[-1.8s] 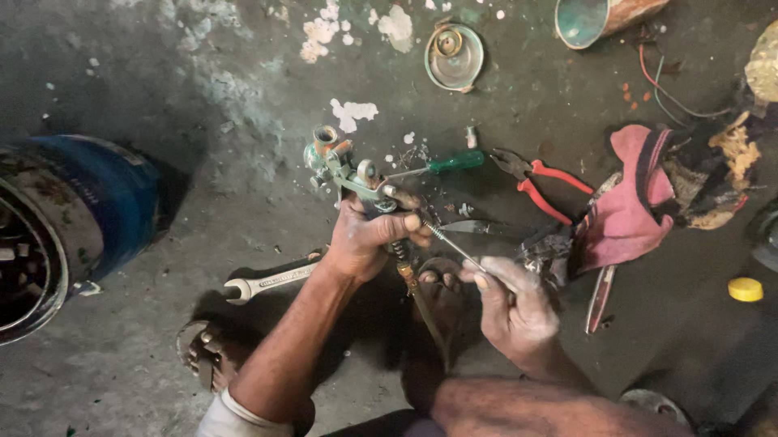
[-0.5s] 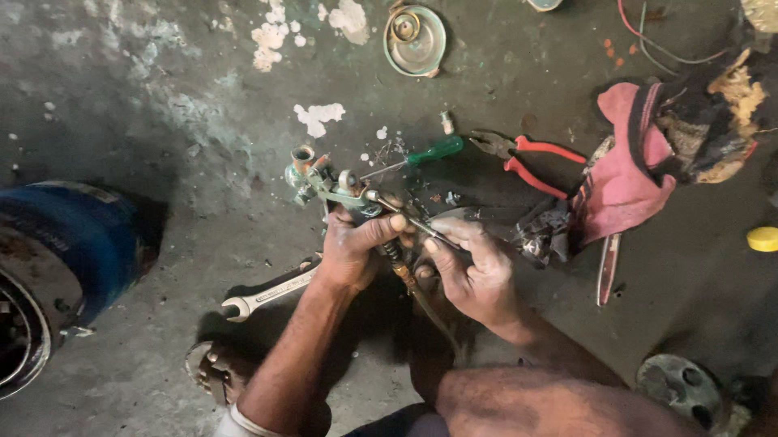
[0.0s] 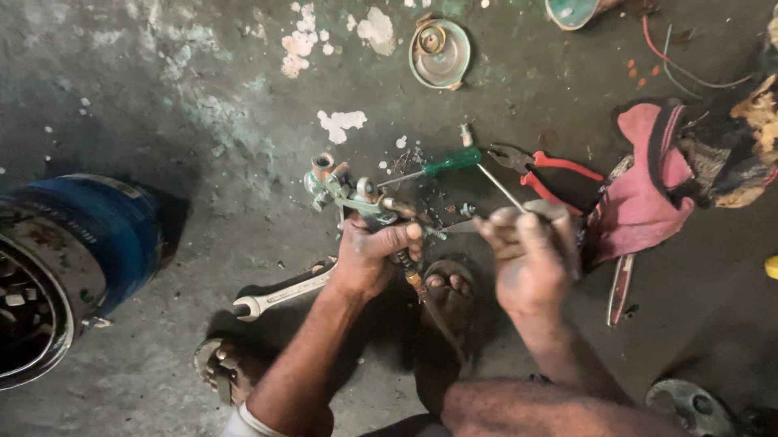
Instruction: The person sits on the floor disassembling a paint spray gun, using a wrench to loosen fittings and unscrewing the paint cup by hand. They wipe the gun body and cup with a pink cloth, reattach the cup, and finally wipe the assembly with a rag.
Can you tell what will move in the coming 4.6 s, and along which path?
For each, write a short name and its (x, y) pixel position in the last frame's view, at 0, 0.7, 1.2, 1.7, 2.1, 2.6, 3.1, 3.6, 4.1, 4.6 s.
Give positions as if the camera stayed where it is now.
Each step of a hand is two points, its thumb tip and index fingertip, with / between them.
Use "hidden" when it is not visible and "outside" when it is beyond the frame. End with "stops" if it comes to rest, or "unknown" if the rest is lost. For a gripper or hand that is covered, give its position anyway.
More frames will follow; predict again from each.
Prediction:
green paint spray gun: (353, 200) (365, 220) (372, 226) (388, 237) (387, 236) (396, 225) (412, 238) (411, 229) (427, 240) (383, 219)
thin metal needle rod: (503, 191) (534, 199) (431, 264) (425, 279) (434, 289) (467, 254) (460, 259) hidden hidden hidden
left hand: (416, 231)/(408, 212) (358, 247)/(422, 243) (382, 273)/(416, 266) (421, 291)/(422, 244) (433, 295)/(433, 274) (438, 272)/(460, 254) (461, 285)/(475, 268) (450, 271)/(466, 270) (473, 295)/(478, 293) (435, 253)/(441, 262)
right hand: (529, 211)/(531, 200) (547, 199)/(527, 186) (464, 281)/(472, 265) (440, 291)/(449, 276) (424, 291)/(437, 264) (494, 262)/(495, 255) (482, 262)/(483, 255) (462, 257)/(467, 251) (478, 268)/(470, 258) (507, 130)/(483, 137)

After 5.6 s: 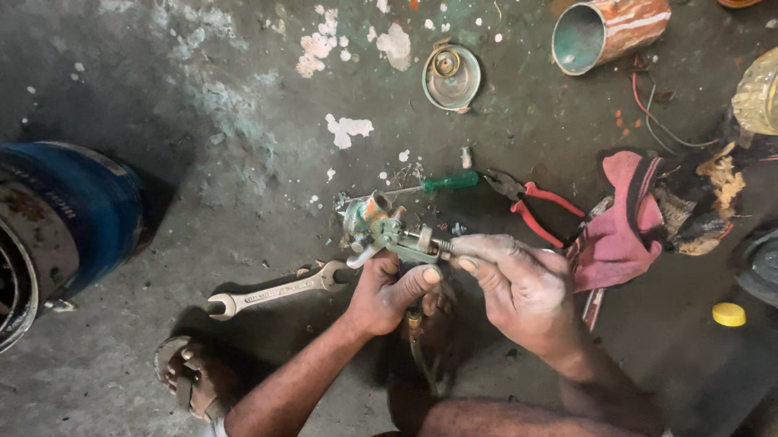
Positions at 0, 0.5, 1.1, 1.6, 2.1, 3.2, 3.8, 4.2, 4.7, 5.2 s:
green paint spray gun: (389, 235) (398, 248) (376, 227) (385, 229) (400, 237) (400, 252) (404, 249) (405, 245) (407, 253) (420, 245)
small coil spring: (442, 246) (450, 272) (423, 234) (438, 230) (453, 240) hidden hidden hidden hidden hidden
small metal adjusting knob: (467, 158) (467, 158) (467, 158) (478, 240) (466, 243) (458, 259) (461, 255) (463, 256) (464, 262) (476, 255)
left hand: (432, 273)/(438, 278) (439, 299)/(444, 301) (417, 262)/(420, 280) (429, 263)/(432, 277) (450, 274)/(450, 276) (451, 293)/(455, 276) (455, 285)/(454, 286) (450, 289)/(452, 285) (457, 294)/(459, 273) (467, 288)/(465, 267)
right hand: (466, 256)/(465, 241) (456, 289)/(454, 253) (421, 133)/(449, 115) (486, 238)/(490, 221) (476, 254)/(485, 239) (471, 258)/(469, 251) (475, 242)/(484, 248) (470, 263)/(475, 249) (471, 261)/(472, 269) (485, 266)/(490, 249)

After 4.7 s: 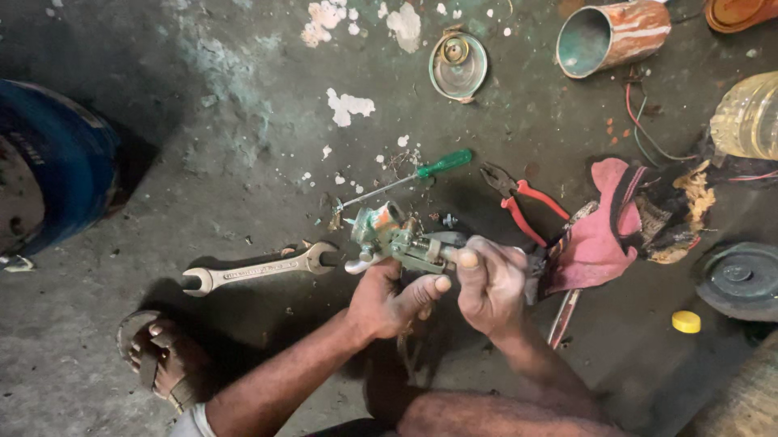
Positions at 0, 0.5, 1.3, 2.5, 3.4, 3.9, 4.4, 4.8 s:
green paint spray gun: (395, 240) (408, 234) (406, 233) (424, 236) (374, 242) (396, 244) (433, 248) (404, 250)
small metal adjusting knob: (451, 254) (464, 248) (459, 246) (477, 258) (438, 260) (450, 259) (486, 264) (460, 269)
left hand: (442, 285)/(445, 265) (453, 279)/(451, 259) (445, 275)/(446, 263) (463, 287)/(464, 268) (421, 289)/(415, 298) (439, 290)/(439, 281) (473, 295)/(471, 262) (443, 297)/(434, 299)
right hand: (460, 251)/(459, 261) (475, 257)/(480, 241) (467, 223)/(448, 250) (476, 262)/(485, 249) (438, 259)/(446, 249) (458, 252)/(458, 259) (493, 255)/(495, 261) (457, 272)/(460, 254)

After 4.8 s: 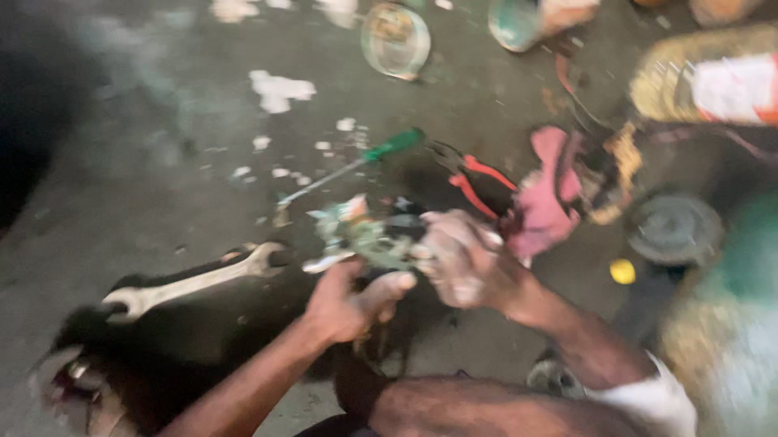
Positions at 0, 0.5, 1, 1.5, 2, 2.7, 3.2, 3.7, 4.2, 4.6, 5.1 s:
green paint spray gun: (362, 239) (299, 219) (341, 217) (345, 224) (357, 243) (384, 253) (390, 246) (396, 250) stops
small metal adjusting knob: (421, 252) (360, 232) (398, 231) (405, 236) hidden hidden hidden hidden hidden hidden hidden
pink sock cloth with striped cuff: (545, 197) (546, 188) (484, 254) (446, 226) (429, 221) (433, 217) (443, 212) (447, 214) (455, 214) stops
left hand: (407, 282)/(398, 285) (353, 266)/(352, 274) (387, 260)/(387, 259) (394, 269)/(395, 258) (404, 287)/(410, 271) (421, 288)/(424, 258) (431, 283)/(435, 248) (435, 287)/(438, 252) stops
right hand: (418, 256)/(419, 237) (530, 151)/(578, 127) (543, 239)/(532, 244) (443, 239)/(440, 212) (413, 277)/(424, 244) (442, 241)/(429, 234) (433, 247)/(432, 232) (458, 251)/(448, 236) (435, 249)/(453, 231) (471, 252)/(455, 224) (476, 277)/(447, 245)

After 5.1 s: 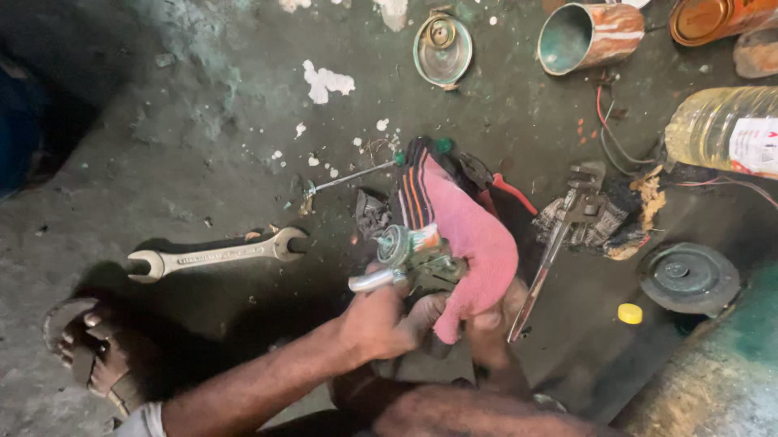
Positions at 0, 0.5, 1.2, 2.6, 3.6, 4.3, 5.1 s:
green paint spray gun: (416, 256) (419, 258) (423, 254) (425, 263) (405, 251) (400, 260) (401, 256)
pink sock cloth with striped cuff: (472, 231) (474, 235) (478, 226) (454, 231) (470, 246) (447, 239) (469, 247)
left hand: (445, 302)/(453, 265) (450, 304)/(459, 271) (450, 303)/(457, 268) (444, 313)/(456, 285) (447, 303)/(452, 271) (442, 307)/(444, 277) (446, 304)/(453, 270)
right hand: (486, 292)/(460, 257) (482, 303)/(452, 264) (478, 284)/(487, 247) (473, 269)/(484, 237) (516, 261)/(489, 233) (479, 264)/(462, 249) (532, 285)/(513, 263)

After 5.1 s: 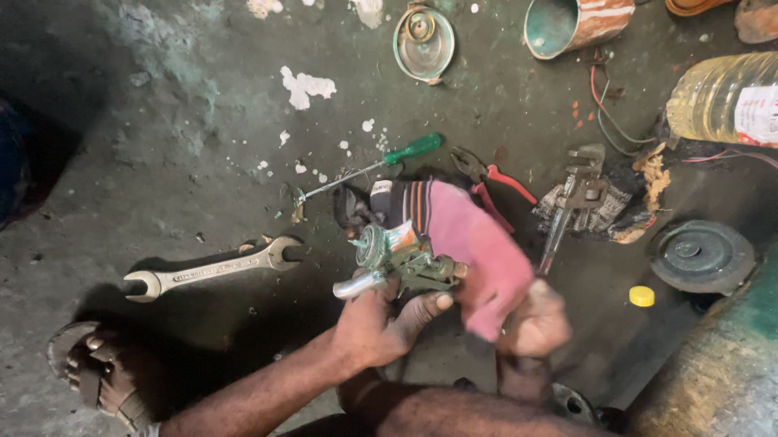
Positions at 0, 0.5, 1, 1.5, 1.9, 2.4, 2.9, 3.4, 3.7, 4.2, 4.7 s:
green paint spray gun: (399, 257) (396, 261) (393, 257) (395, 264) (397, 262) (410, 262) (420, 261) (438, 259) (443, 257) (360, 216) (351, 211)
small metal adjusting knob: (458, 269) (457, 268) (456, 267) (453, 275) (462, 278) (468, 283) (475, 287) (447, 260) (432, 245) (411, 224) (403, 214)
pink sock cloth with striped cuff: (468, 243) (430, 225) (431, 196) (431, 196) (431, 196) (431, 196) (431, 196) (431, 196) (431, 196) (432, 203) (431, 183)
left hand: (448, 303)/(452, 268) (436, 303)/(442, 272) (440, 302)/(446, 273) (444, 310)/(445, 281) (448, 311)/(452, 281) (453, 321)/(459, 288) (459, 323)/(460, 285) (471, 323)/(474, 261) (476, 321)/(477, 277) (406, 251)/(393, 262) (400, 240)/(389, 232)
right hand: (536, 276)/(515, 255) (482, 310)/(466, 252) (481, 281)/(470, 259) (461, 258)/(447, 262) (463, 282)/(463, 268) (474, 285)/(479, 266) (477, 284)/(476, 271) (491, 279)/(495, 269) (508, 280)/(506, 297) (448, 243)/(477, 219) (424, 220)/(430, 200)

